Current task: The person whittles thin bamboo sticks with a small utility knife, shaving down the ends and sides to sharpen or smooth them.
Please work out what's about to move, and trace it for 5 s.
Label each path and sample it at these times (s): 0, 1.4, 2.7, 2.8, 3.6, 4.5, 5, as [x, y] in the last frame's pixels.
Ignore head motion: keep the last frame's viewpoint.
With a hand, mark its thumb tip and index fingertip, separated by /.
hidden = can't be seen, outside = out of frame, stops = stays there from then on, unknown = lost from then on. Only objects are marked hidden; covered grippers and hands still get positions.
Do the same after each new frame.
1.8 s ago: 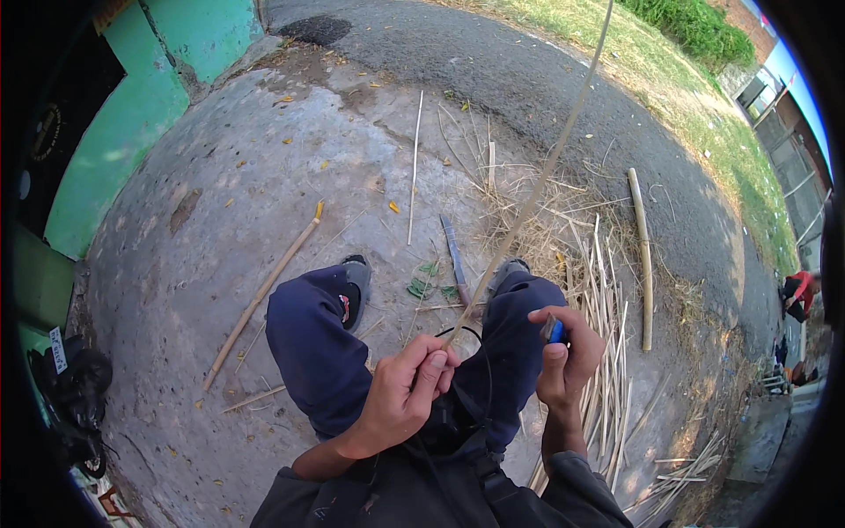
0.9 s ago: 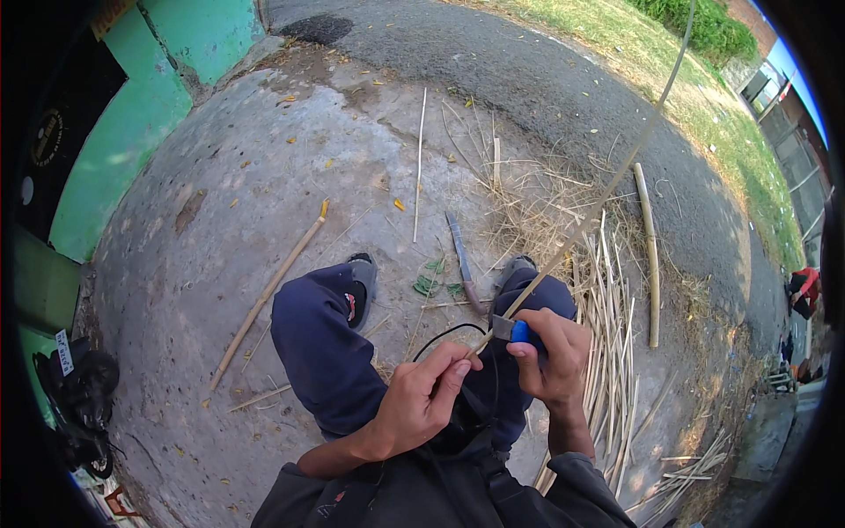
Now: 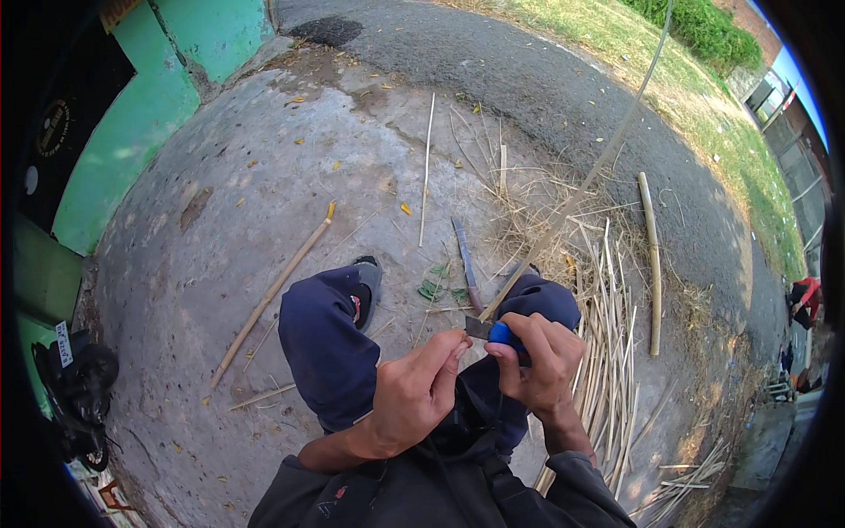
long thin bamboo strip: [578, 195] [595, 184] [541, 209] [530, 211] [600, 197] [616, 212] [607, 214]
blue utility knife: [499, 333] [490, 341] [663, 226] [649, 227] [475, 354] [476, 365] [488, 354]
left hand: [458, 347]/[461, 335] [454, 353]/[458, 343] [377, 364]/[385, 361] [382, 357]/[389, 354] [439, 363]/[446, 353] [446, 368]/[446, 366] [444, 367]/[447, 363]
right hand: [483, 340]/[506, 323] [473, 352]/[493, 326] [687, 210]/[666, 208] [666, 213]/[644, 215] [458, 371]/[475, 344] [461, 376]/[478, 349] [466, 365]/[487, 339]

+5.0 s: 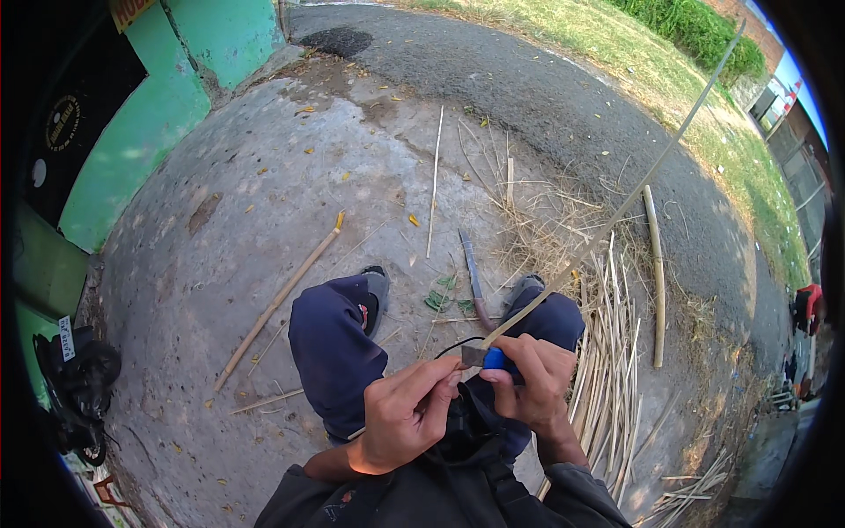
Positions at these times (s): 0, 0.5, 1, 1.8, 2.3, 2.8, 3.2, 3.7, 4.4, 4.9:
long thin bamboo strip: [609, 226] [590, 219] [590, 249] [593, 207] [585, 235] [570, 266] [533, 282] [471, 267] [389, 271] [323, 178]
blue utility knife: [494, 359] [501, 340] [617, 266] [479, 354] [575, 286] [573, 295] [623, 233] [599, 152] [626, 146] [594, 189]
left hand: [451, 370]/[455, 366] [448, 363]/[457, 353] [445, 371]/[453, 361] [446, 367]/[448, 359] [447, 375]/[453, 369] [434, 373]/[436, 366] [383, 382]/[384, 379] [346, 388]/[346, 384] [282, 402]/[284, 400] [248, 325]/[255, 333]
right hand: [472, 369]/[493, 345] [482, 349]/[505, 326] [586, 277]/[588, 275] [460, 367]/[479, 343] [556, 289]/[564, 280] [560, 291]/[572, 280] [616, 227]/[616, 226] [592, 149]/[597, 150] [618, 129]/[618, 138] [580, 185]/[596, 191]

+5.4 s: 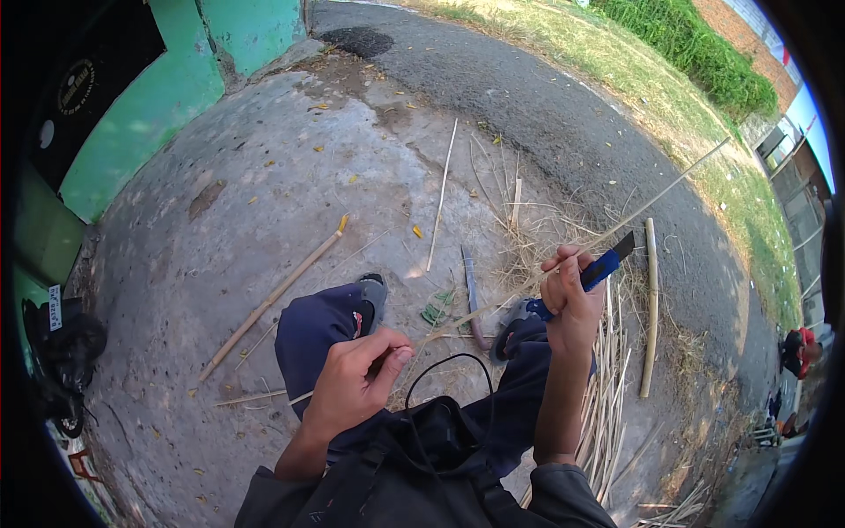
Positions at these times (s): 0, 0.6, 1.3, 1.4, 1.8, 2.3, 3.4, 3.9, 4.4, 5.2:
long thin bamboo strip: [508, 296] [533, 314] [551, 280] [565, 284] [575, 287] [574, 263] [558, 296] [554, 278] stops
blue utility knife: [594, 272] [624, 294] [538, 336] [513, 348] [510, 349] [511, 331] [559, 325] [494, 367] [544, 328] [558, 313]
left hand: [406, 350]/[406, 350] [420, 368]/[421, 361] [452, 355]/[453, 354] [459, 361]/[461, 356] [458, 371]/[461, 366] [442, 372]/[444, 370] [457, 369]/[458, 370] [448, 370]/[451, 366] [449, 379]/[452, 377] [447, 387]/[450, 390]
right hand: [568, 257]/[558, 238] [599, 280]/[590, 267] [527, 341]/[530, 316] [496, 358]/[508, 331] [486, 356]/[506, 336] [503, 324]/[522, 310] [515, 319]/[516, 311] [469, 376]/[485, 351] [511, 334]/[525, 327] [530, 319]/[539, 317]

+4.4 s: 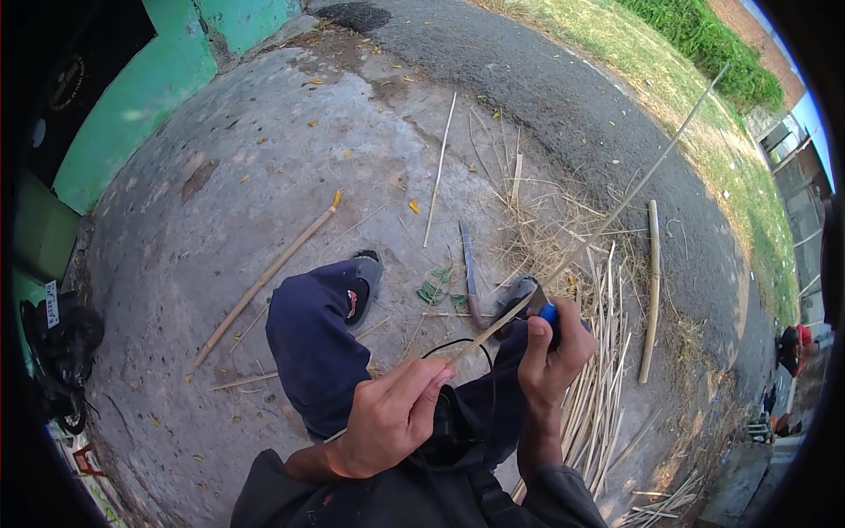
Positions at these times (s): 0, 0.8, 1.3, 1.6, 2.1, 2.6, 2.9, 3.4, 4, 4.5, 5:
long thin bamboo strip: [560, 268] [558, 266] [584, 248] [578, 245] [571, 239] [557, 199] [571, 214] [564, 217] [590, 224] [588, 216] [577, 202]
blue utility knife: [548, 314] [564, 298] [482, 360] [481, 356] [512, 325] [474, 358] [469, 360] [494, 333] [472, 369] [477, 365] [520, 363]
left hand: [442, 370]/[445, 368] [440, 379]/[443, 381] [445, 376]/[448, 373] [447, 373]/[451, 362] [439, 371]/[444, 374] [426, 360]/[430, 369] [431, 369]/[433, 367] [435, 369]/[435, 376] [440, 372]/[438, 386] [443, 377]/[438, 398] [429, 376]/[433, 393]
right hand: [511, 320]/[527, 312] [533, 304]/[542, 301] [455, 371]/[480, 348] [454, 365]/[485, 344] [505, 317]/[527, 309] [460, 368]/[477, 341] [449, 371]/[468, 346] [478, 340]/[498, 319] [453, 381]/[470, 351] [456, 369]/[479, 345] [498, 371]/[514, 344]

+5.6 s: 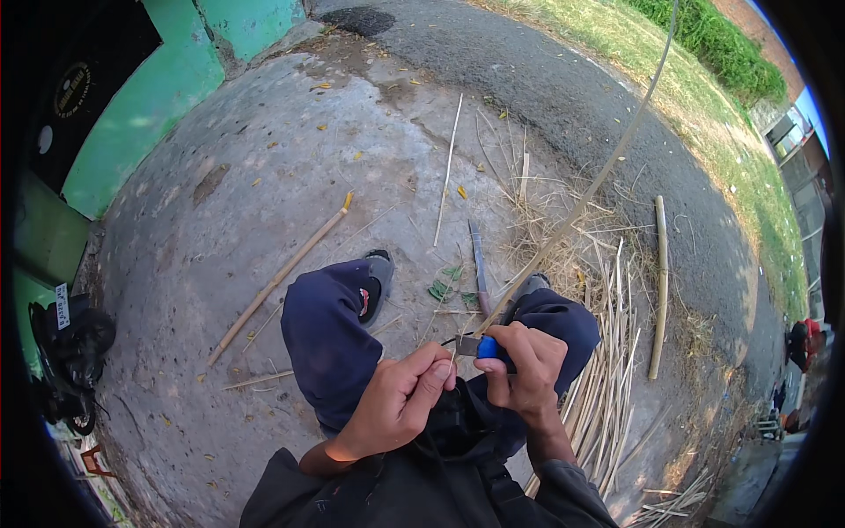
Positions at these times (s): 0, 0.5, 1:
long thin bamboo strip: [588, 198] [582, 196] [602, 216]
blue utility knife: [486, 348] [576, 313] [487, 351]
left hand: [447, 366]/[447, 380] [443, 364]/[444, 367] [452, 365]/[450, 360]
right hand: [468, 358]/[490, 335] [590, 320]/[553, 307] [463, 362]/[486, 339]

